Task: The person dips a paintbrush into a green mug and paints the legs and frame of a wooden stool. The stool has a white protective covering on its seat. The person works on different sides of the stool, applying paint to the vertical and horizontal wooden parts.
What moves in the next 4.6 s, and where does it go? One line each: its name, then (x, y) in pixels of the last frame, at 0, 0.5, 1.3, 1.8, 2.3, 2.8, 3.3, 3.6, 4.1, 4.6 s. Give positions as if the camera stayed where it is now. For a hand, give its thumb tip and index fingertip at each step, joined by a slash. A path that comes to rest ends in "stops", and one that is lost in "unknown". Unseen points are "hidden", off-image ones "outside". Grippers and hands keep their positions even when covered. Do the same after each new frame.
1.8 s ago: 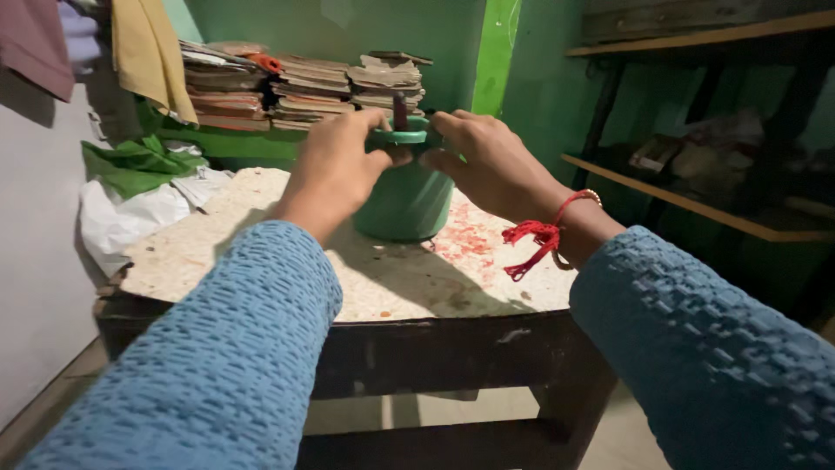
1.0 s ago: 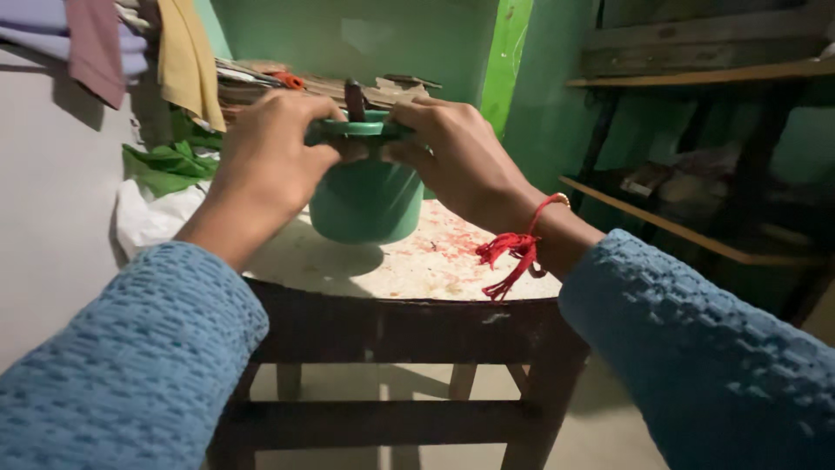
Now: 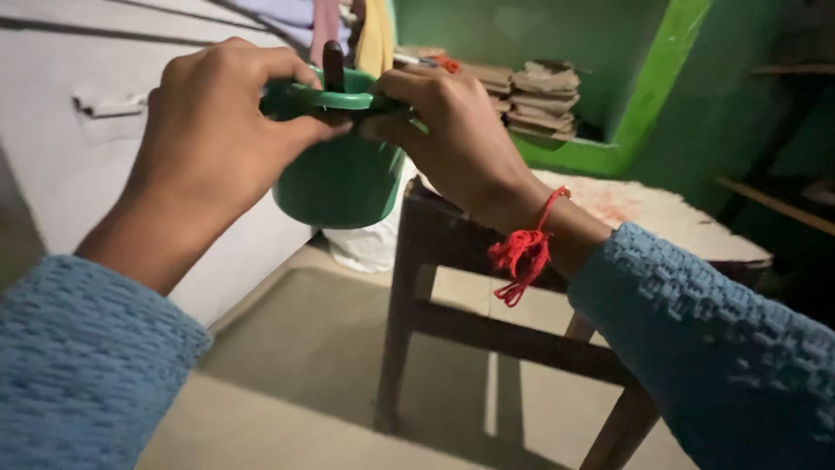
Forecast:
green plastic mug: (337, 157) (258, 242) (295, 367) (300, 390) (299, 401) (301, 392) (292, 395) stops
maroon paintbrush with teal bristles: (334, 69) (263, 234) (297, 393) (301, 419) (304, 417) (301, 426) (275, 393) (280, 356) (318, 333) (312, 346)
left hand: (331, 126)/(308, 80) (264, 259)/(247, 237) (284, 420)/(283, 402) (282, 455)/(289, 426) (304, 437)/(286, 442) (287, 435)/(284, 418) (271, 371)/(257, 364) (290, 336)/(271, 335) (269, 376)/(260, 349) (282, 402)/(280, 378)
right hand: (370, 132)/(374, 103) (297, 254)/(296, 234) (324, 402)/(311, 389) (329, 427)/(315, 416) (327, 439)/(319, 429) (320, 437)/(316, 430) (292, 410)/(305, 362) (278, 376)/(283, 354) (314, 337)/(318, 339) (304, 349)/(309, 342)

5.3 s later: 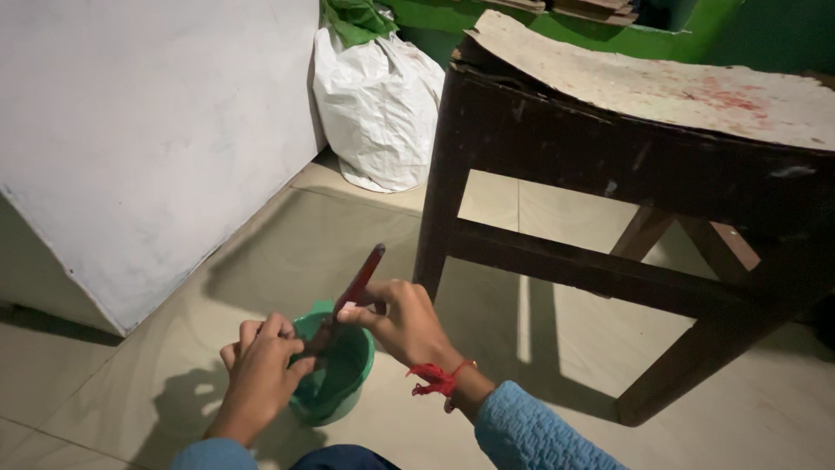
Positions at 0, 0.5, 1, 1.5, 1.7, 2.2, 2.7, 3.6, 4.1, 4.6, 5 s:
maroon paintbrush with teal bristles: (346, 302) (408, 259) (556, 187) outside outside outside outside outside outside outside outside
left hand: (313, 371)/(307, 357) (324, 274)/(314, 273) (430, 173)/(409, 135) (809, 80)/outside (799, 134)/outside (701, 166)/(717, 116) (703, 171)/(768, 114) (717, 226)/(774, 118) (699, 228)/(773, 125) (725, 225)/(781, 124) (696, 236)/(762, 128)
right hand: (342, 313)/(347, 305) (408, 278)/(404, 264) (547, 200)/(549, 189) outside outside outside outside outside outside outside outside

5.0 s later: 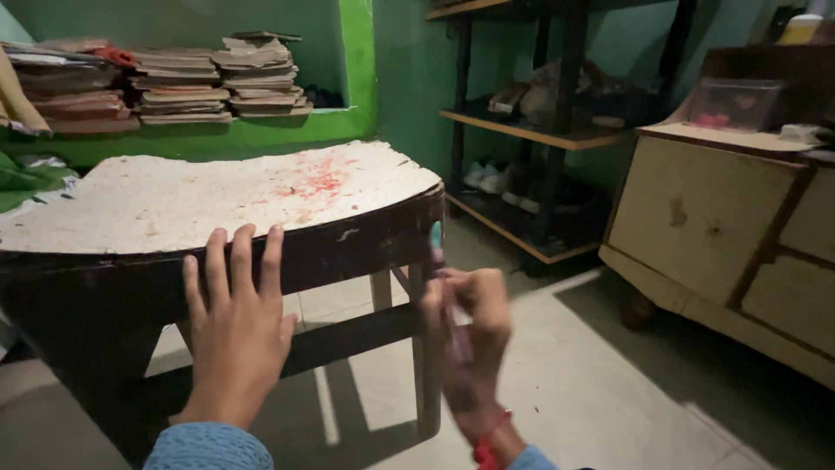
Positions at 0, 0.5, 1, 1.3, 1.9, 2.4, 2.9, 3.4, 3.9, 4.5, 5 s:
maroon paintbrush with teal bristles: (449, 298) (351, 317) (365, 308) (440, 283) (499, 279) (451, 309) (531, 233) (474, 267) (518, 225) (436, 274) (389, 312)
left hand: (297, 316)/(279, 229) (284, 318)/(292, 227) (247, 309)/(294, 237) (240, 310)/(291, 234) (271, 319)/(286, 248) (354, 317)/(360, 236) (366, 311)/(374, 232) (353, 306)/(373, 227) (374, 306)/(372, 228) (370, 314)/(371, 238) (290, 331)/(329, 253)
right hand: (436, 281)/(450, 289) (336, 307)/(357, 308) (351, 308)/(362, 312) (431, 280)/(435, 291) (486, 267)/(494, 276) (439, 305)/(450, 304) (517, 228)/(526, 233) (459, 266)/(471, 265) (499, 220)/(508, 223) (421, 276)/(433, 277) (380, 321)/(400, 317)

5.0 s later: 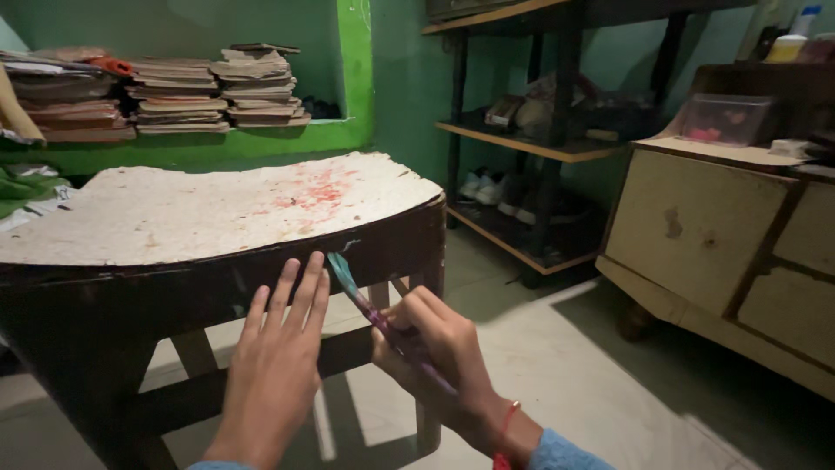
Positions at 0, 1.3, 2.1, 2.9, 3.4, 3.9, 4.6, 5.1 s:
maroon paintbrush with teal bristles: (386, 328) (369, 285) (360, 356) (344, 380) (346, 299) (335, 362) (329, 364) (308, 333)
left hand: (287, 347)/(326, 269) (256, 361)/(303, 275) (237, 341)/(279, 287) (221, 351)/(269, 286) (225, 340)/(271, 280) (210, 362)/(285, 279) (215, 369)/(249, 271) (196, 363)/(246, 280)
right hand: (378, 337)/(397, 333) (365, 294)/(372, 285) (358, 366)/(355, 360) (342, 395)/(345, 385) (339, 313)/(341, 302) (334, 371)/(337, 368) (325, 372)/(324, 367) (302, 345)/(303, 337)

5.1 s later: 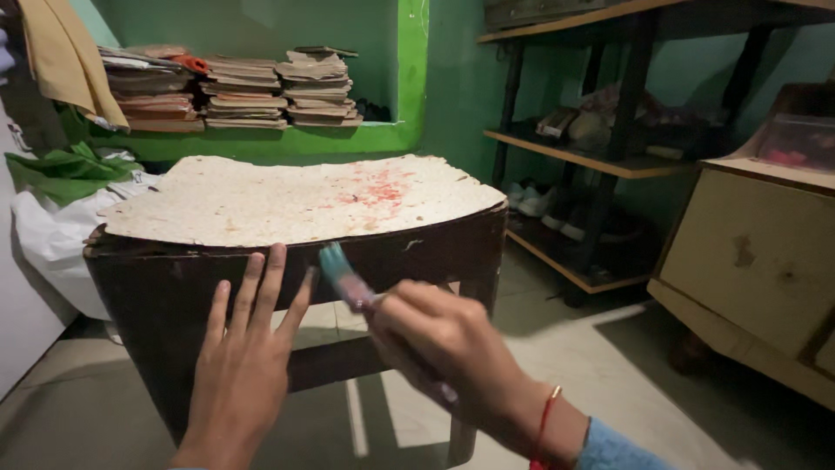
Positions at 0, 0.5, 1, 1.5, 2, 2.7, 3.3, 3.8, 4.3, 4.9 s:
maroon paintbrush with teal bristles: (385, 324) (387, 307) (358, 350) (345, 336) (199, 350) (213, 309) (393, 328) (199, 372) (284, 348) (380, 349)
left hand: (262, 343)/(315, 267) (263, 344)/(319, 266) (255, 333)/(282, 256) (215, 321)/(106, 265) (197, 329)/(126, 266) (219, 339)/(115, 282) (218, 346)/(108, 284) (198, 336)/(100, 295) (188, 355)/(98, 291) (200, 352)/(94, 288)
right hand: (378, 335)/(381, 327) (376, 314)/(379, 306) (360, 362)/(362, 354) (335, 322)/(352, 333) (184, 339)/(207, 335) (196, 307)/(227, 312) (375, 304)/(386, 326) (189, 343)/(188, 330) (268, 352)/(270, 339) (374, 345)/(380, 361)

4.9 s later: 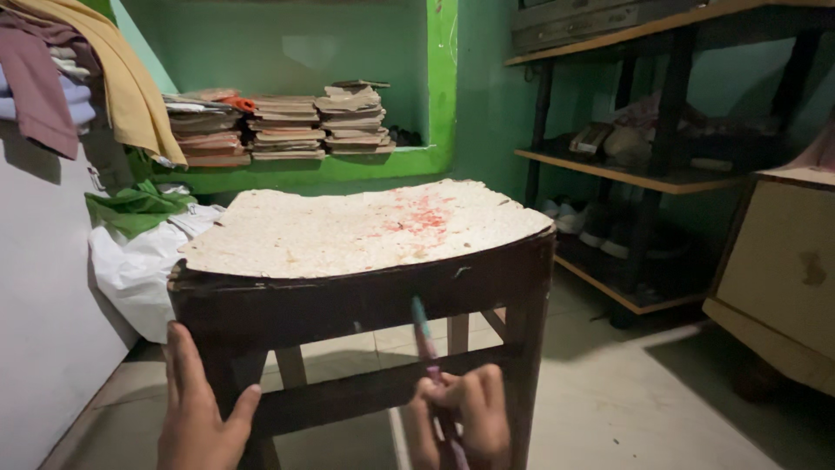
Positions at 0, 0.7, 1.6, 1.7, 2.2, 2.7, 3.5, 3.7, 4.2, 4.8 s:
maroon paintbrush with teal bristles: (437, 385) (290, 400) (276, 377) (250, 377) (251, 388) (409, 401) (518, 386) (521, 400) (335, 412) (504, 368)
left hand: (259, 384)/(170, 323) (267, 394)/(171, 332) (271, 399)/(170, 337) (271, 400)/(172, 334) (251, 404)/(180, 339) (282, 389)/(183, 334) (300, 390)/(202, 343) (305, 388)/(206, 345) (302, 391)/(218, 337) (305, 388)/(212, 341)
right hand: (430, 381)/(437, 398) (273, 423)/(290, 409) (259, 374)/(269, 377) (233, 382)/(239, 378) (229, 398)/(246, 386) (390, 387)/(400, 393) (502, 371)/(511, 385) (505, 380)/(513, 395) (319, 419)/(330, 417) (490, 358)/(497, 371)

